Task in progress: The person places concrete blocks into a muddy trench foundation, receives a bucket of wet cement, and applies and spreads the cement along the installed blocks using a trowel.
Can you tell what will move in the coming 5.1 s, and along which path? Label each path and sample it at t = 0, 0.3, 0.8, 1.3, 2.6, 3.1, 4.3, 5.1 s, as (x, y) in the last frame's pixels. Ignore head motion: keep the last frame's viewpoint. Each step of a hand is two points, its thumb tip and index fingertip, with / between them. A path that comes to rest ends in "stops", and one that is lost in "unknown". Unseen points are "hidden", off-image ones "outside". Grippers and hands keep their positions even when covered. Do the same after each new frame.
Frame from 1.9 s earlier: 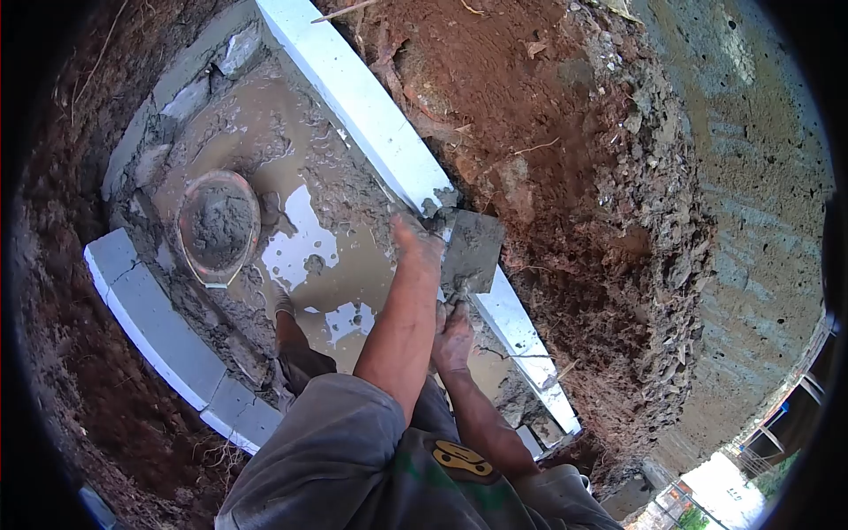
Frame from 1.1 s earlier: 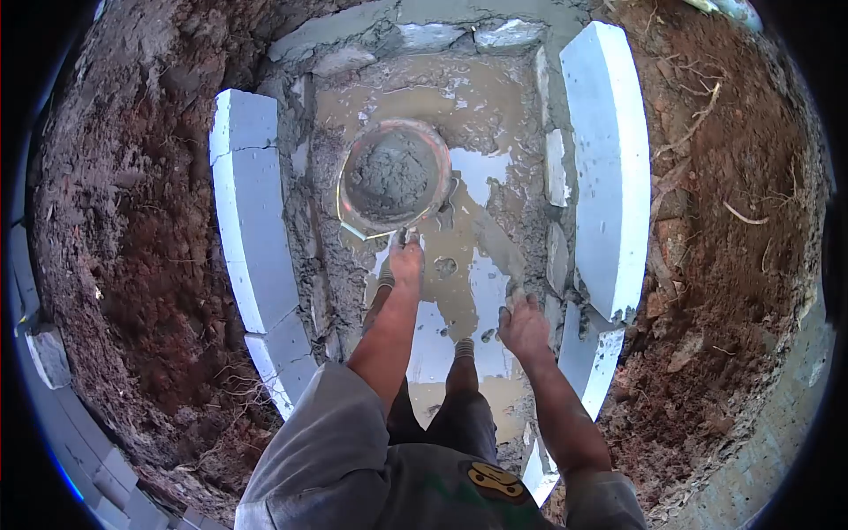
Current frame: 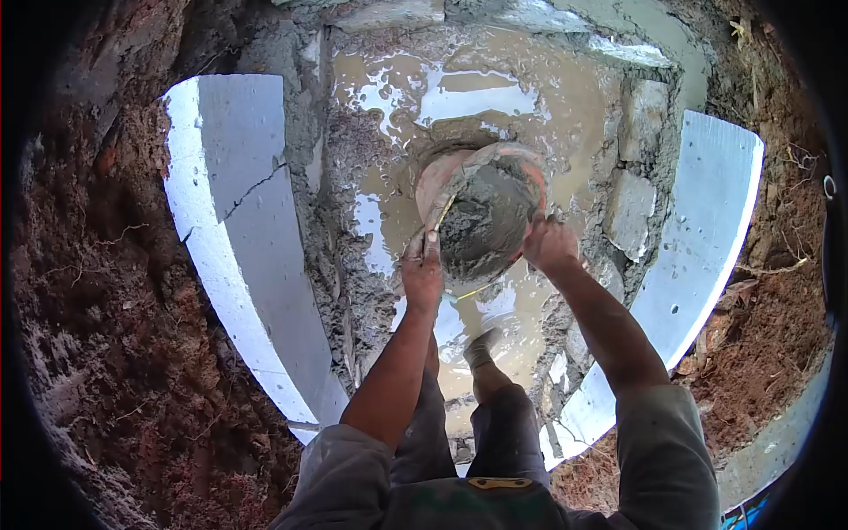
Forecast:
metal trowel with wooden handle: (510, 236) (480, 259) (486, 258) (607, 418) (643, 440) (630, 437) (637, 429) (673, 417)
left hand: (429, 239)/(430, 231) (442, 246)/(443, 238) (433, 242)/(428, 232) (562, 313)/(549, 296) (653, 355)/(649, 346) (643, 347)/(640, 339) stops
right hand: (531, 236)/(538, 224) (484, 270)/(490, 263) (494, 301)/(489, 288) (593, 458)/(593, 456) (628, 462)/(623, 457) (612, 460)/(611, 454) (611, 454)/(618, 446) (661, 451)/(670, 435)

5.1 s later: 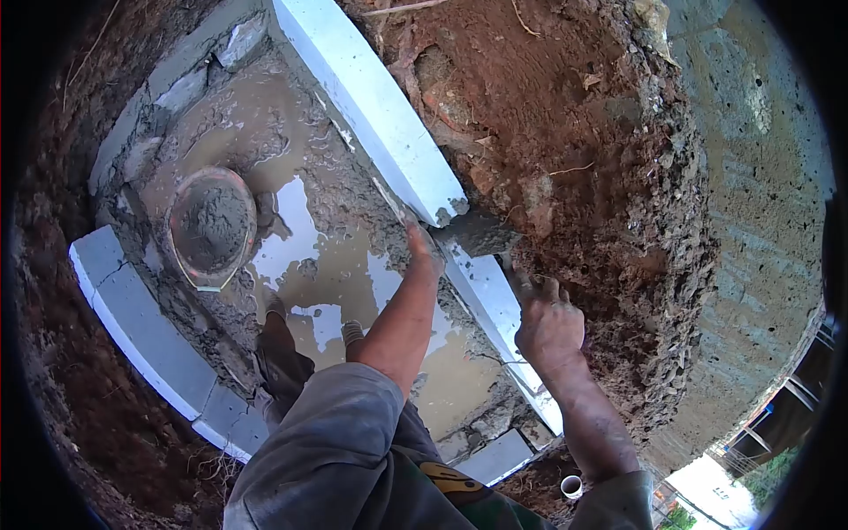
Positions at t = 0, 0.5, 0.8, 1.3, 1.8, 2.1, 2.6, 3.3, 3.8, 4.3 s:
metal trowel with wooden handle: (493, 249) (482, 252) (478, 242) (492, 342) (436, 304) (430, 279) (435, 322) (505, 306) (380, 271) (219, 186)
left hand: (403, 212)/(427, 207) (402, 211)/(427, 204) (406, 213)/(429, 208) (381, 222)/(403, 216) (344, 243)/(356, 242) (328, 243)/(339, 244) (284, 253)/(296, 254) (453, 242)/(446, 230) (322, 246)/(314, 245) (186, 277)/(188, 270)
right hand: (533, 312)/(524, 278) (520, 310)/(519, 287) (501, 278)/(492, 258) (502, 400)/(510, 373) (446, 350)/(458, 348) (441, 331)/(449, 334) (442, 389)/(457, 383) (488, 365)/(504, 366) (399, 346)/(415, 330) (213, 202)/(211, 190)

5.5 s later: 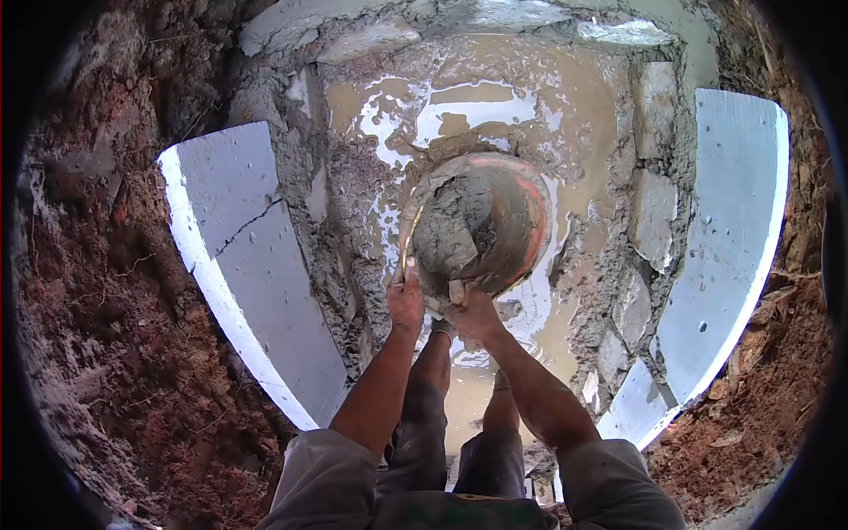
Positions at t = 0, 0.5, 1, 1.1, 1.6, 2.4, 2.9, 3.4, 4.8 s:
metal trowel with wooden handle: (453, 262) (481, 291) (635, 484) (652, 493) (682, 476) (671, 465) (688, 461) (688, 456) (665, 460)
left hand: (409, 265)/(417, 267) (375, 270)/(399, 272) (601, 372)/(590, 355) (637, 381)/(628, 367) (685, 393)/(681, 375) (681, 394)/(683, 377) (677, 387)/(685, 373) (674, 378)/(677, 364) (673, 375)/(670, 362)
right hand: (452, 309)/(461, 296) (497, 347)/(499, 335) (613, 529)/(619, 521) outside/(627, 529) (650, 508)/(659, 492) (643, 497)/(642, 490) (655, 500)/(674, 485) (665, 493)/(683, 472) (637, 497)/(650, 483)

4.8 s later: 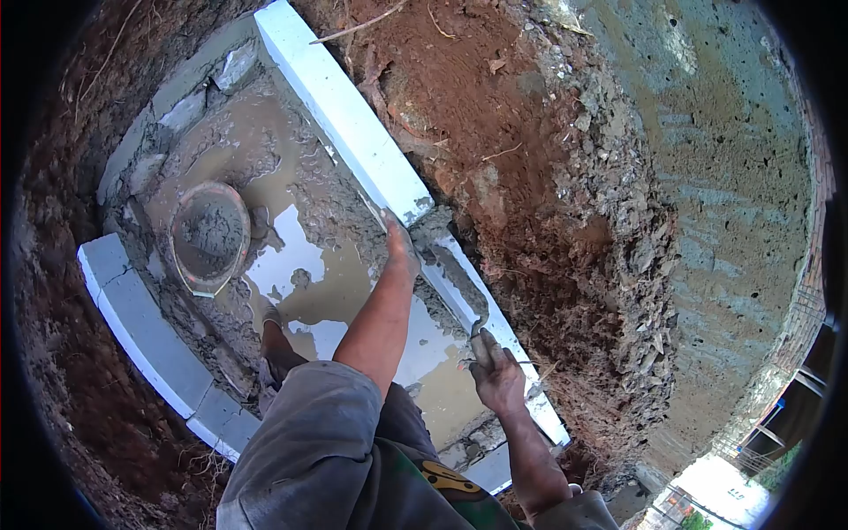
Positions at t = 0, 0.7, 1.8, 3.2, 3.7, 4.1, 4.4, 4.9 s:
metal trowel with wooden handle: (468, 294) (455, 276) (442, 285) (285, 396) (382, 376) (380, 314) (354, 293) (199, 279)
left hand: (384, 212)/(406, 211) (385, 214)/(414, 212) (289, 258)/(303, 260) (146, 302)/(160, 301) (192, 289)/(202, 286) (151, 353)/(138, 338) (176, 416)/(176, 410) (163, 396)/(165, 394)
right hand: (479, 360)/(483, 334) (474, 316)/(470, 319) (453, 332)/(451, 344) (304, 391)/(314, 377) (406, 415)/(416, 411) (414, 359)/(428, 339) (386, 321)/(394, 309) (218, 295)/(224, 270)

